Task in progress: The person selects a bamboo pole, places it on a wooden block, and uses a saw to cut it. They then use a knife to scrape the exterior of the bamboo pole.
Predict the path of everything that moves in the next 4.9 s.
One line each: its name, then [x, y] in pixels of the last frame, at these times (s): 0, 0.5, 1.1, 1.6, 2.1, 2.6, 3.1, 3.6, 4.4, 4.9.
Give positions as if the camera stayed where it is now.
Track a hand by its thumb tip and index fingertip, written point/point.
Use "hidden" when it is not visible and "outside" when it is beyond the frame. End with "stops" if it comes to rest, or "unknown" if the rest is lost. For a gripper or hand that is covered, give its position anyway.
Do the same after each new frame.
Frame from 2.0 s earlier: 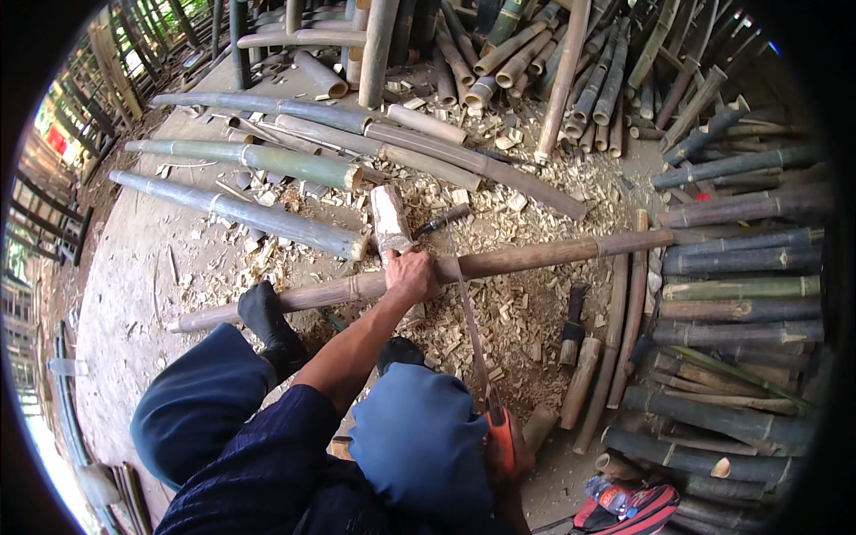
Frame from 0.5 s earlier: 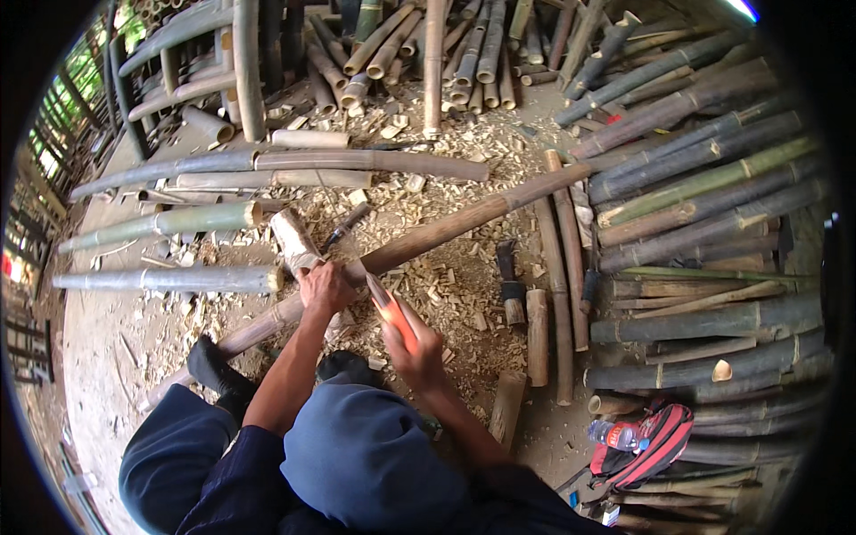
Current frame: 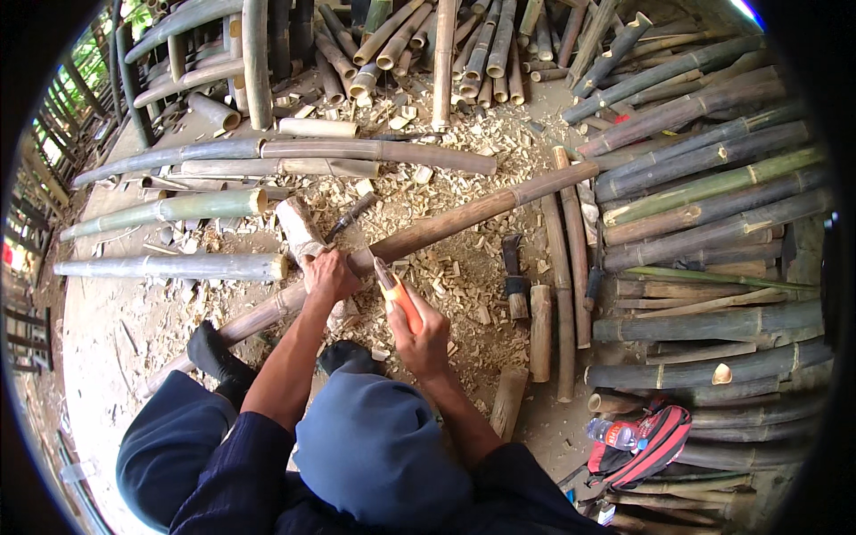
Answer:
orange-handled hand saw: [393, 288] [394, 301] [404, 325] [397, 321] [454, 391] [442, 387] [413, 317] [412, 304] [471, 432] [454, 385]
left hand: [354, 281]/[340, 263] [354, 275]/[349, 268] [354, 277]/[352, 272] [359, 286]/[353, 279] [365, 280]/[359, 271] [358, 279]/[353, 272] [354, 280]/[346, 267] [346, 278]/[343, 267] [352, 283]/[344, 271] [363, 282]/[349, 257]
right hand: [393, 320]/[398, 300] [409, 336]/[413, 313] [416, 351]/[421, 324] [411, 353]/[416, 323] [439, 388]/[443, 359] [438, 390]/[440, 363] [417, 366]/[422, 345] [409, 355]/[412, 338] [447, 423]/[451, 396] [446, 401]/[453, 376]

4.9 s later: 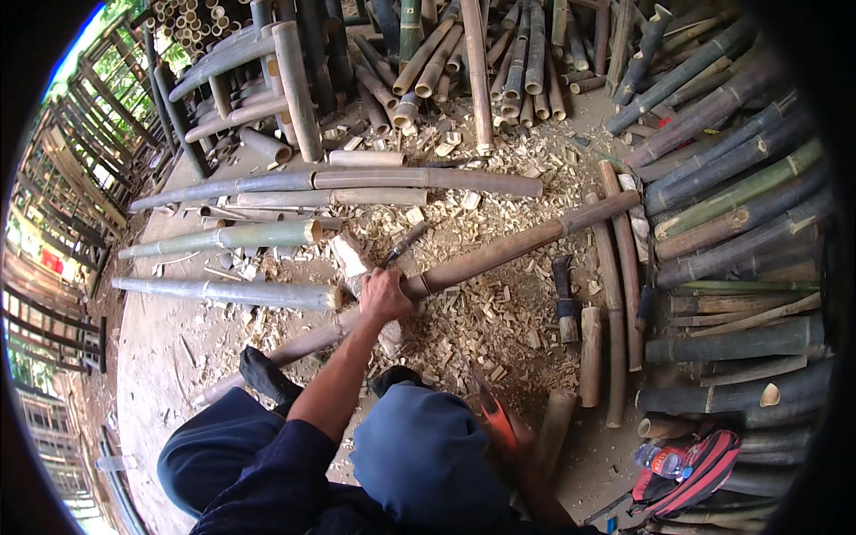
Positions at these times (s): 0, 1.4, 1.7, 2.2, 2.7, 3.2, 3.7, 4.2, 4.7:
brown bamboo offcut: hidden [527, 225] [527, 225] [527, 225] [537, 232] [517, 203] [424, 197] [426, 156] [416, 160]
orange-handled hand saw: [492, 408] [642, 401] [645, 388] [636, 374] [624, 358] stops
left hand: [410, 307]/[396, 283] [263, 268]/[257, 249] [173, 267]/[167, 253] [366, 394]/[369, 391] [361, 393]/[364, 395] stops
right hand: [486, 424]/[495, 399] [636, 448]/[641, 446] [641, 432]/[658, 430] [466, 260]/[469, 274] [498, 275]/[507, 277] [521, 287]/[519, 282] [455, 317]/[467, 291] [430, 243]/[443, 227] [418, 237]/[433, 224]

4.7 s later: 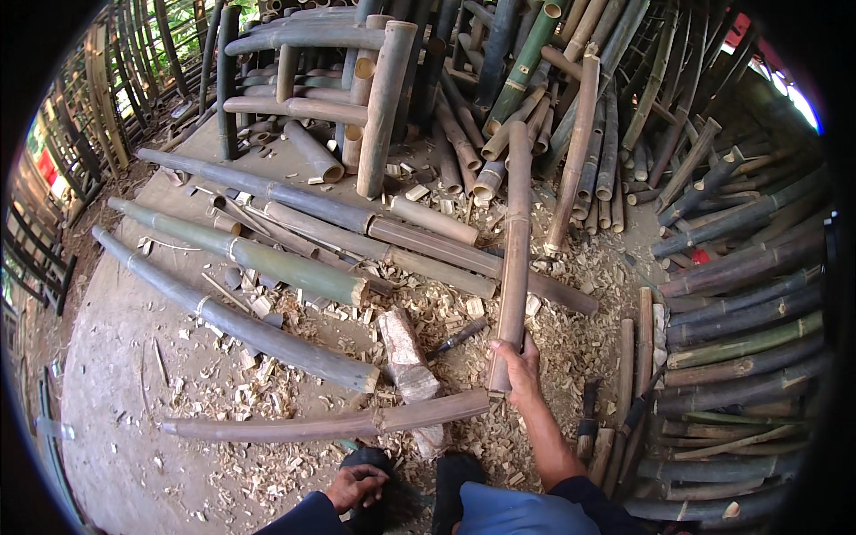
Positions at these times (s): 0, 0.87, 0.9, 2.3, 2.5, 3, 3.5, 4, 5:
brown bamboo pole: [328, 424] [330, 423] [332, 423] [309, 414] [306, 401] [306, 409] [310, 407] [315, 414] [317, 407]
wooden block: [412, 377] [412, 377] [412, 377] [432, 391] [453, 397] [446, 404] stops
dark chisel: [457, 337] [457, 337] [457, 337] [457, 337] [457, 337] [456, 347] [571, 418] [546, 423] [546, 423]
long black-handled knife: [639, 404] [639, 404] [639, 404] [639, 404] [639, 404] [639, 404] [639, 404] [650, 395] [613, 403]
left hand: [382, 480]/[386, 480] [322, 444]/[315, 406] [322, 441]/[319, 408] [342, 421]/[342, 406] [336, 413]/[338, 400] [342, 418]/[342, 403] [337, 412]/[339, 401] [395, 375]/[365, 334] [332, 415]/[337, 399]
right hand: [496, 343]/[506, 327] [489, 428]/[496, 416] [477, 437]/[486, 422] [409, 448]/[441, 419] [424, 461]/[451, 426] [476, 337]/[462, 325] [566, 430]/[571, 431] [636, 404]/[652, 407] [597, 437]/[604, 414]

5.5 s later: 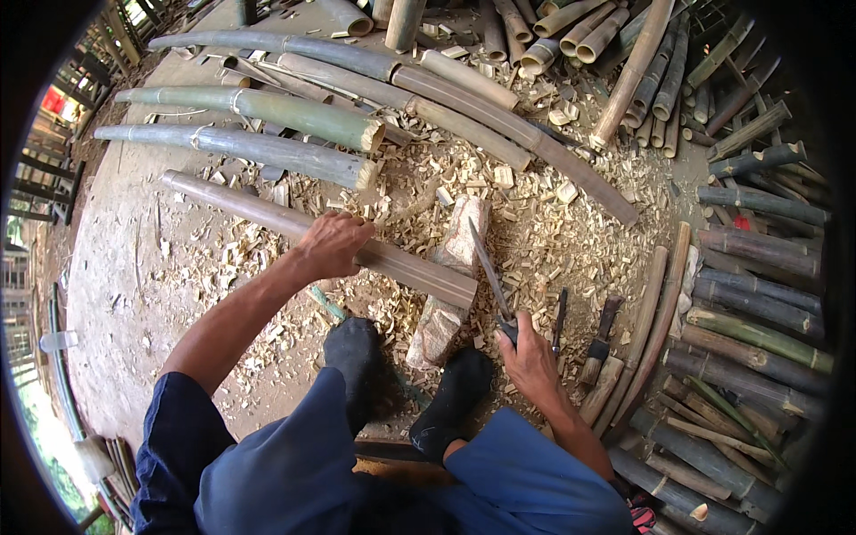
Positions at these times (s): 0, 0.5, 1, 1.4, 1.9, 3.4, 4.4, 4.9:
long black-handled knife: [494, 284] [477, 276] [465, 270] [465, 262] [468, 271] [460, 271] [469, 269] [468, 275]
left hand: [353, 261]/[364, 236] [357, 261]/[362, 248] [362, 253]/[364, 242] [363, 255]/[363, 243] [366, 252]/[366, 242] [365, 259]/[364, 245] [360, 272]/[365, 244] [361, 262]/[361, 253]
right hand: [501, 334]/[515, 320] [487, 324]/[501, 310] [480, 323]/[498, 311] [482, 319]/[500, 307] [491, 317]/[504, 309] [487, 312]/[501, 297] stops

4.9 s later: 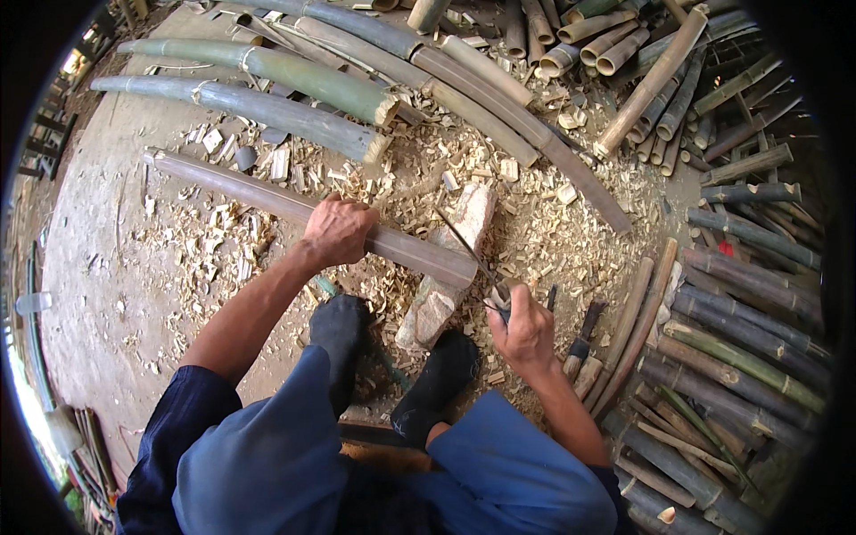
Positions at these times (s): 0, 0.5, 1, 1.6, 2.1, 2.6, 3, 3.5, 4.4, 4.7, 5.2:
long black-handled knife: [476, 262] [484, 271] [472, 250] [484, 269] [475, 262] [473, 247] [469, 242] [479, 257] [479, 266] [470, 253] [487, 278]
left hand: [360, 237]/[361, 228] [362, 234]/[363, 224] [362, 227]/[365, 220] [368, 235]/[374, 214] [362, 247]/[365, 233] [361, 237]/[367, 222] [363, 233]/[367, 221] [370, 232]/[375, 218] [373, 242]/[375, 228] stops

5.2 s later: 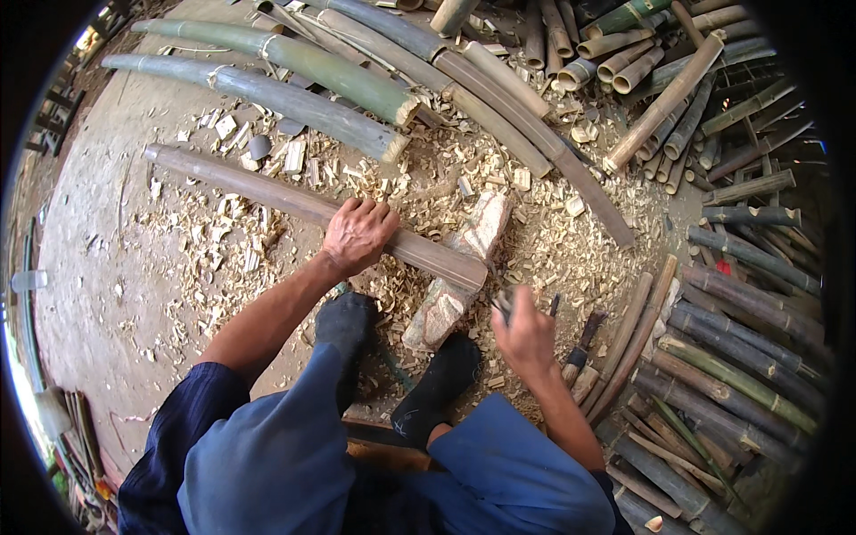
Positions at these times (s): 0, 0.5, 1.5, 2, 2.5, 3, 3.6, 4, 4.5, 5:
brown bamboo pole: [318, 211] [325, 211] [217, 55] [326, 209] [327, 207] [323, 209] [321, 209] [322, 209] [317, 212] [326, 209]
long black-handled knife: [492, 281] [534, 324] [534, 360] [534, 360] [523, 307] [486, 252] [477, 259] [478, 257] [481, 247] [483, 263]
left hand: [378, 233]/[381, 224] [371, 239]/[373, 204] outside [318, 207]/[334, 199] [361, 243]/[380, 218] [355, 240]/[363, 229] [358, 239]/[365, 229] [362, 233]/[367, 226] [361, 234]/[363, 227] [373, 226]/[375, 220]
right hand: [497, 308]/[512, 298] [520, 326]/[537, 324] [515, 388]/[530, 381] [515, 388]/[532, 380] [512, 351]/[527, 337] [491, 312]/[511, 292] [492, 302]/[508, 295] [493, 302]/[509, 293] [496, 302]/[512, 294] [500, 306]/[512, 297]

